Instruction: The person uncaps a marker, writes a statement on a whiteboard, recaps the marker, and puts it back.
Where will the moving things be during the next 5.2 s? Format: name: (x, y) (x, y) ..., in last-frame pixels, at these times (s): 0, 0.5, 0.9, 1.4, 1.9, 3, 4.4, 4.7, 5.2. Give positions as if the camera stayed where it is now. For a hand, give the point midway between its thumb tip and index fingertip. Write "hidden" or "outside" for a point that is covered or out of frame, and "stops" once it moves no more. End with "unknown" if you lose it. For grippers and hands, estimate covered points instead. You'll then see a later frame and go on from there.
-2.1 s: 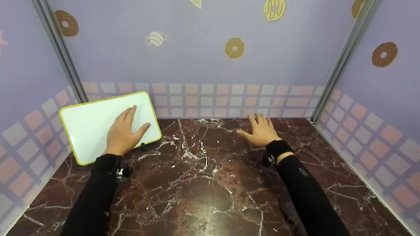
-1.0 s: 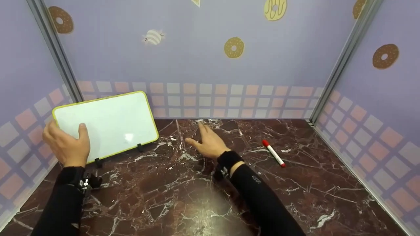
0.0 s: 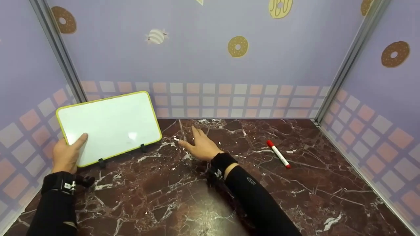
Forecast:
yellow-framed whiteboard: (110, 128) (110, 128) (115, 130) (121, 132) (128, 136) (152, 139) (192, 136) (199, 136) (205, 138)
left hand: (83, 133) (84, 133) (87, 134) (92, 134) (99, 135) (123, 133) (164, 133) (170, 134) (177, 135)
right hand: (184, 130) (184, 131) (180, 131) (174, 131) (170, 130) (173, 142) (212, 137) (219, 137) (226, 139)

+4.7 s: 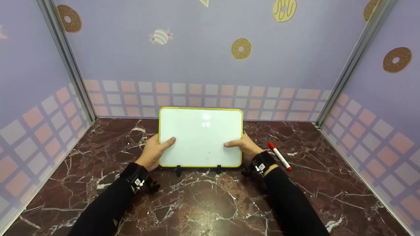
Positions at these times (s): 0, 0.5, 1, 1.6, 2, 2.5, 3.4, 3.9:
yellow-framed whiteboard: (201, 137) (208, 139) (213, 141) (214, 145) (215, 146) stops
left hand: (173, 134) (180, 135) (184, 139) (186, 143) stops
right hand: (221, 138) (228, 140) (233, 142) (235, 146) (235, 148) (237, 150) (238, 148) (253, 135)

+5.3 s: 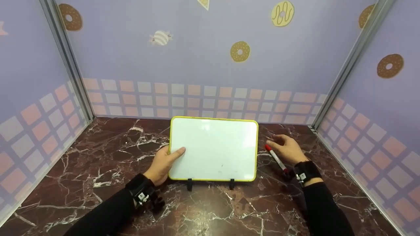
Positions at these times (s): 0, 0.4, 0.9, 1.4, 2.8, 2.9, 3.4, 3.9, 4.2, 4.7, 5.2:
white marker with red end: (277, 159) (277, 159) (276, 158) (275, 158) (273, 129) (273, 127) (270, 126) (254, 132) (247, 136) (233, 143) (226, 150)
red marker cap: (268, 147) (268, 147) (268, 148) (267, 147) (269, 112) (270, 111) (266, 109) (244, 118) (236, 123) (223, 133) (214, 141)
left hand: (184, 146) (183, 146) (184, 146) (184, 146) (184, 146) (184, 146) (184, 146) (183, 145) (179, 141) (162, 125) (166, 124)
right hand: (268, 136) (267, 143) (267, 156) (270, 157) (269, 125) (269, 124) (266, 124) (249, 129) (240, 134) (228, 144) (221, 151)

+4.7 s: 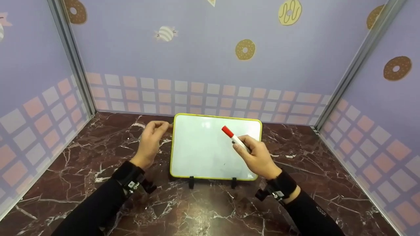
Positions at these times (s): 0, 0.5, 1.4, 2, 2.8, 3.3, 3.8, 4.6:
white marker with red end: (239, 142) (231, 149) (219, 165) (219, 167) (217, 171) (217, 171) (246, 153) (242, 151)
red marker cap: (228, 132) (219, 139) (201, 157) (200, 160) (205, 168) (206, 168) (169, 139) (167, 136)
left hand: (165, 122) (170, 121) (207, 155) (204, 160) (201, 163) (200, 163) (166, 138) (161, 132)
right hand: (231, 143) (224, 150) (212, 165) (211, 169) (211, 173) (213, 172) (236, 154) (236, 154)

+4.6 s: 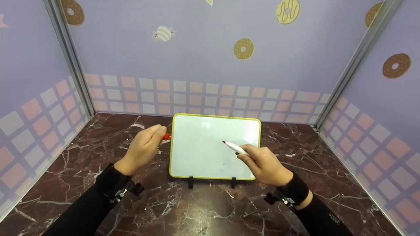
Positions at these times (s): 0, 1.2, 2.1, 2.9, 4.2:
white marker with red end: (241, 151) (240, 151) (239, 153) (238, 154) (230, 155)
red marker cap: (166, 136) (143, 138) (136, 146) (136, 149) (137, 152)
left hand: (159, 133) (144, 138) (137, 146) (135, 149) (139, 131)
right hand: (235, 153) (234, 154) (233, 155) (232, 156) (224, 156)

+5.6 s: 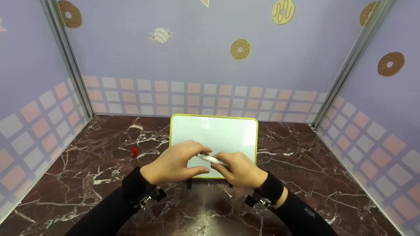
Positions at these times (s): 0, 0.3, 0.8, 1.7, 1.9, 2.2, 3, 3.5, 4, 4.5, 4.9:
white marker with red end: (216, 161) (216, 163) (216, 163) (221, 157) (222, 157) (223, 158) (225, 159) (225, 159) (226, 158) stops
left hand: (208, 159) (206, 161) (203, 160) (203, 158) (204, 159) (206, 160) (208, 163) (208, 163) (208, 160) (187, 130) (169, 119)
right hand: (210, 161) (209, 164) (209, 164) (217, 154) (217, 154) (217, 156) (215, 160) (215, 160) (216, 158) stops

